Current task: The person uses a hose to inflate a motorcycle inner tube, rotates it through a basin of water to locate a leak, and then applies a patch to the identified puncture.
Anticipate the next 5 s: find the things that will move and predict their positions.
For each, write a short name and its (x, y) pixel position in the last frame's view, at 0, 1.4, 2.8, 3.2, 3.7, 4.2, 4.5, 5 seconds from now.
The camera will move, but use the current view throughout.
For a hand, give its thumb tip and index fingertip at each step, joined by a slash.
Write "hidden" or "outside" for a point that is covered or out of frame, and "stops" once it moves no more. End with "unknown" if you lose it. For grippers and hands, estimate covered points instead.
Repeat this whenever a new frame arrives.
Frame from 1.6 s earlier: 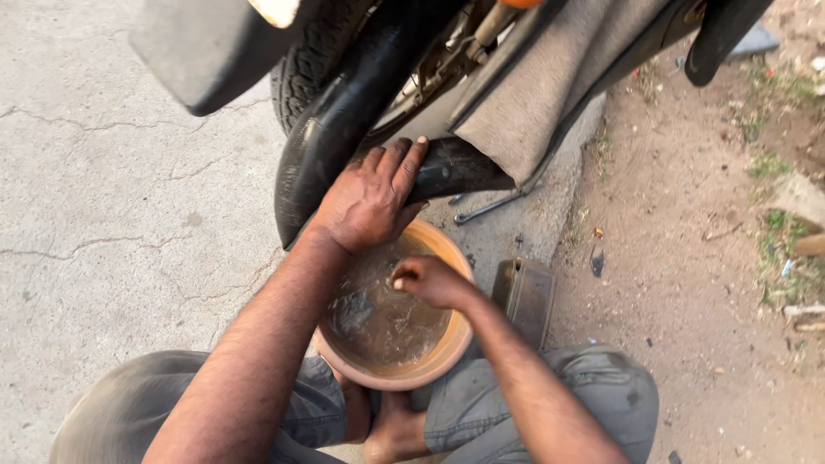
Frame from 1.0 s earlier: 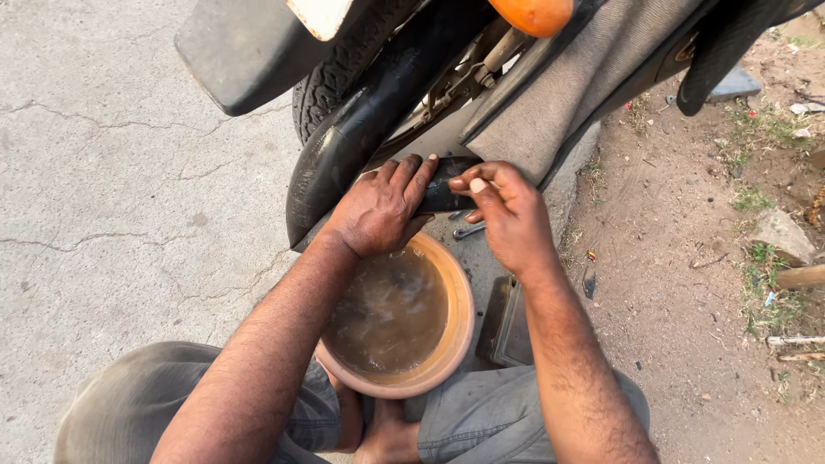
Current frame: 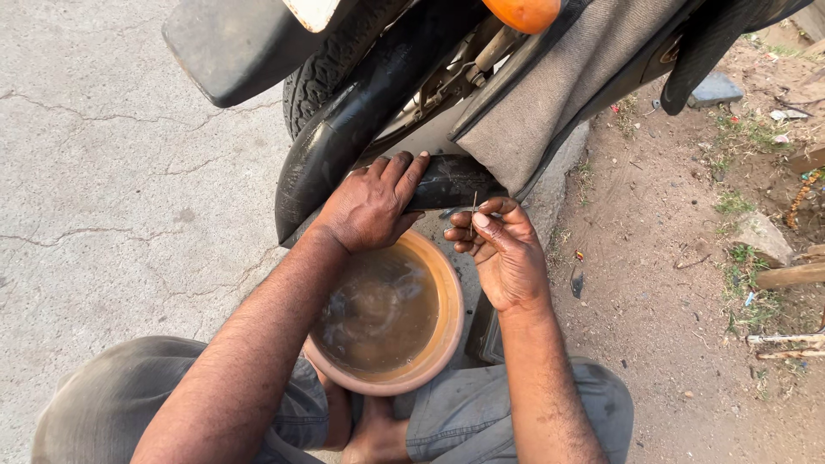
black rubber inner tube: (335, 148) (331, 151) (331, 174) (327, 291) (341, 330) (420, 328) (392, 329) (432, 310)
thin small stick: (473, 213) (451, 196) (453, 233) (452, 333) (449, 365) (460, 356) (450, 359) (435, 364)
left hand: (419, 216)/(421, 151) (417, 221)/(423, 152) (416, 240)/(426, 179) (426, 317)/(444, 284) (447, 353)/(462, 317) (371, 214)/(349, 118) (378, 164)/(368, 49) (441, 95)/(476, 2)
right hand: (482, 218)/(485, 208) (456, 199)/(458, 195) (463, 230)/(466, 215) (462, 247)/(479, 233) (462, 197)/(480, 174) (489, 171)/(501, 159) (482, 180)/(489, 168) (482, 221)/(488, 191)

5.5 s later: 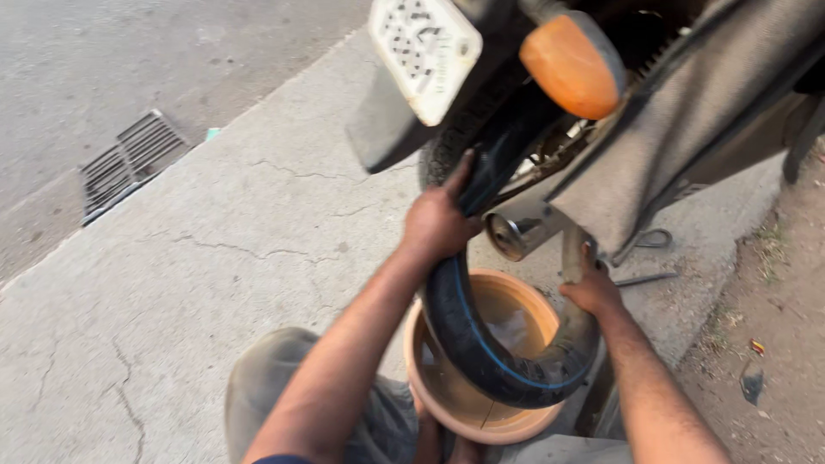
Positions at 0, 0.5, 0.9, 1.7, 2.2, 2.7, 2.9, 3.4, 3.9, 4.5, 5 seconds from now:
black rubber inner tube: (496, 371) (435, 375) (443, 361) (477, 360) (464, 342) (462, 328) (459, 321) (465, 313) (467, 312) (468, 313) (465, 324)
thin small stick: (487, 415) (473, 431) hidden hidden hidden hidden hidden hidden hidden hidden hidden
left hand: (475, 227)/(468, 149) (436, 238)/(428, 167) (474, 164)/(463, 132) (464, 350)/(439, 303) (430, 310)/(422, 296) (433, 301)/(425, 295) (437, 297)/(426, 291) (447, 291)/(436, 286) (448, 290)/(438, 282) (446, 295)/(439, 286) (444, 306)/(436, 297)
right hand: (560, 289)/(590, 240) (524, 262)/(534, 237) (526, 304)/(527, 284) (545, 355)/(534, 324) (504, 357)/(509, 324) (492, 337)/(507, 316) (491, 324)/(502, 308) (495, 308)/(504, 298) (494, 300)/(498, 296) (496, 303)/(502, 302) (496, 317)/(501, 309)

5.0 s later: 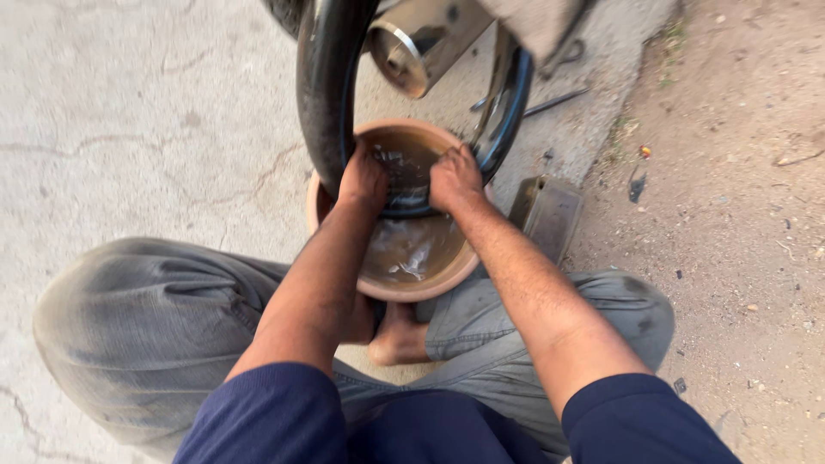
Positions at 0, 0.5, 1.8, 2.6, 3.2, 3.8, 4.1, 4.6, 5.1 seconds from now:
black rubber inner tube: (407, 201) (409, 241) (391, 252) (380, 262) (397, 222) (395, 209) (396, 200) (397, 189) (398, 186)
thin small stick: hidden hidden hidden hidden (258, 89) (251, 93) (255, 96) (260, 104) (268, 111)
left hand: (382, 185)/(371, 177) (364, 210)/(353, 156) (373, 68)/outside (359, 142)/(375, 63) (357, 198)/(355, 177) (357, 186)/(344, 174) (356, 183)/(342, 174) (362, 180)/(347, 169) (365, 177)/(353, 164)
right hand: (440, 189)/(444, 179) (434, 208)/(448, 194) (465, 117)/(487, 86) (468, 175)/(518, 146) (463, 168)/(522, 136) (437, 207)/(461, 163) (432, 198)/(457, 159) (428, 186)/(453, 152) (432, 161)/(448, 154)

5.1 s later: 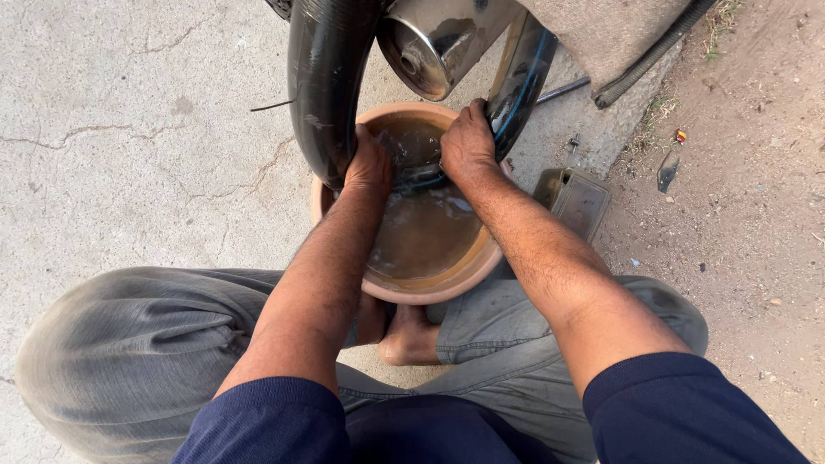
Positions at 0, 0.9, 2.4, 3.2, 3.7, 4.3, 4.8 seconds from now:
black rubber inner tube: (416, 178) (415, 176) (413, 214) (427, 233) (432, 238) (434, 252) (427, 250)
thin small stick: (271, 106) (274, 104) (240, 100) hidden hidden hidden hidden
left hand: (382, 171)/(367, 157) (373, 185)/(367, 163) (375, 199)/(366, 181) (371, 127)/outside (388, 111)/outside outside (424, 50)/outside
right hand: (453, 149)/(470, 139) (451, 148)/(464, 140) (450, 203)/(469, 151) (498, 139)/(514, 133) (482, 5)/outside (476, 70)/(497, 41) (498, 113)/(524, 54)

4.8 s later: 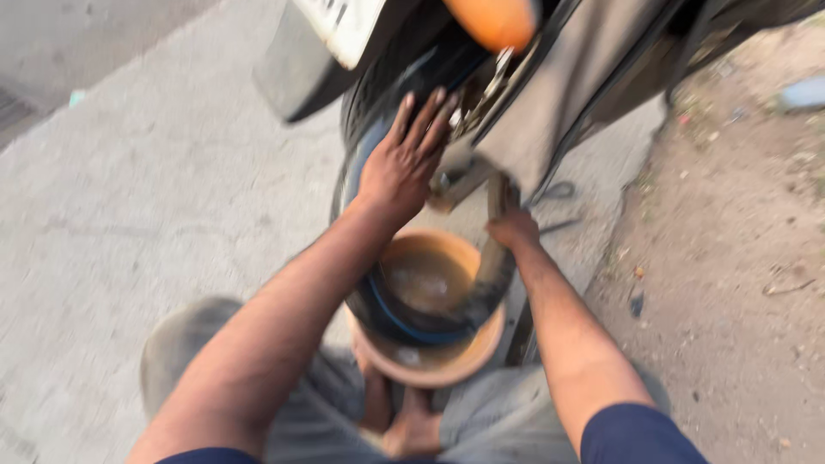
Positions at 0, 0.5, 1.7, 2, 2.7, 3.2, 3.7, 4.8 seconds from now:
black rubber inner tube: (419, 325) (425, 271) (422, 248) (421, 249) (423, 246) (423, 250) (419, 277) (403, 315)
left hand: (430, 169)/(446, 123) (386, 271)/(365, 239) (388, 250)/(380, 237) (391, 250)/(384, 236) (398, 255)/(387, 240) (398, 261)/(386, 245) (394, 285)/(380, 267) (417, 325)/(385, 292)
right hand: (489, 226)/(511, 186) (475, 217)/(505, 179) (444, 249)/(445, 223) (448, 228)/(447, 220) (452, 229)/(449, 221) (451, 237)/(450, 227) (449, 257)/(441, 244) (478, 308)/(476, 309)

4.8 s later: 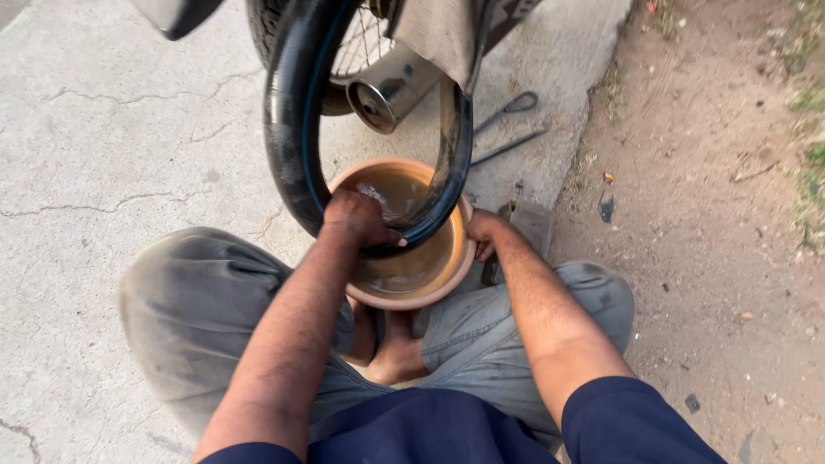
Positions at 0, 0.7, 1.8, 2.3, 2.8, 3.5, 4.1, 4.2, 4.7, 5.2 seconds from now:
black rubber inner tube: (387, 242) (363, 248) (406, 215) (378, 234) (374, 235) (347, 249) (388, 258) (374, 254) (379, 256) (392, 247)
left hand: (402, 249)/(366, 223) (403, 257)/(369, 232) (413, 174)/(418, 143) (329, 81)/(302, 34) outside (343, 118)/(317, 16) (349, 85)/(321, 49) (344, 74)/(320, 37) outside (361, 244)/(337, 202)
right hand: (465, 234)/(464, 236) (467, 236)/(468, 238) (482, 46)/(479, 37) (451, 83)/(445, 72) (454, 147)/(448, 112) (456, 117)/(480, 92) (445, 129)/(445, 81) (446, 146)/(445, 106) (454, 165)/(465, 113) (455, 180)/(478, 130)

